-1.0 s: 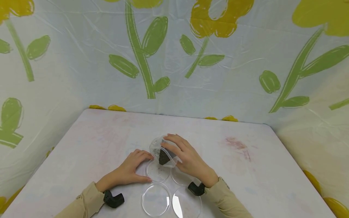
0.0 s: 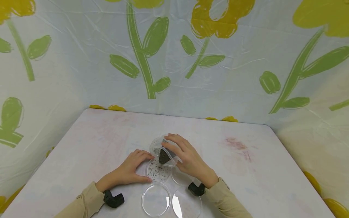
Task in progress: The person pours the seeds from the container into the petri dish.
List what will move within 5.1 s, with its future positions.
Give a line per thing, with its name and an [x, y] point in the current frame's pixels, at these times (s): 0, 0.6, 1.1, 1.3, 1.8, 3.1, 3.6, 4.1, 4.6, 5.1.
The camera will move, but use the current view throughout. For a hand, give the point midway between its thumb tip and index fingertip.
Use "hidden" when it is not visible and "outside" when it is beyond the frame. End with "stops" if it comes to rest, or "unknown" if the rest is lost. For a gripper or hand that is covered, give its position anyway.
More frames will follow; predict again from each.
clear square plastic seed container: [167, 153] [168, 153] [169, 151] [169, 151] [170, 151] [187, 135] [200, 134] [203, 136] stops
right hand: [177, 149] [177, 149] [178, 148] [178, 148] [178, 147] [196, 136] [209, 132] [213, 135] [214, 136] [217, 144]

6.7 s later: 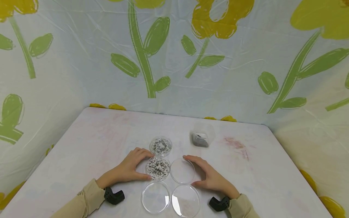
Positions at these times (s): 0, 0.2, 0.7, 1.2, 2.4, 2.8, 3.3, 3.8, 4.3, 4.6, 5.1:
clear round petri dish lid: [183, 171] [183, 171] [183, 170] [183, 169] [180, 165] [174, 163] [169, 161] [163, 162] [158, 164] [155, 166] [156, 167]
right hand: [194, 172] [193, 171] [192, 169] [193, 168] [188, 161] [184, 159] [177, 157] [167, 157] [159, 161] [155, 164] [154, 167]

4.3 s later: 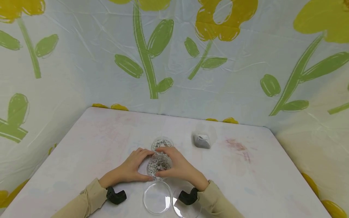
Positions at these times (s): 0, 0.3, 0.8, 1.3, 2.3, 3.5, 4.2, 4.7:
clear square plastic seed container: [204, 137] [204, 137] [204, 137] [204, 137] [204, 137] [204, 137] [203, 135] [196, 139]
left hand: [160, 166] [159, 164] [159, 164] [155, 165] [154, 194] [160, 200] stops
right hand: [161, 162] [157, 164] [156, 168] [160, 160] [226, 122] [212, 136] [210, 135] [203, 139]

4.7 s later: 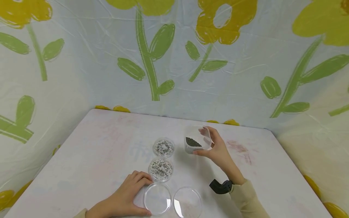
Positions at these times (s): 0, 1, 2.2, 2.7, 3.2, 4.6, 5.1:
clear square plastic seed container: [197, 140] [178, 158] [166, 173] [164, 174] [163, 175] [163, 173] [164, 172]
right hand: [204, 140] [185, 154] [173, 168] [172, 169] [172, 170] [171, 169] [173, 168]

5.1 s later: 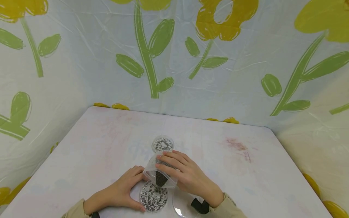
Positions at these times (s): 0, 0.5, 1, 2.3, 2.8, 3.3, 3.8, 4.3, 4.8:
clear square plastic seed container: [162, 170] [163, 169] [164, 168] [190, 143] [197, 143] stops
right hand: [171, 166] [172, 165] [174, 163] [197, 144] [205, 144] [205, 145] [214, 152] [212, 175] [199, 199]

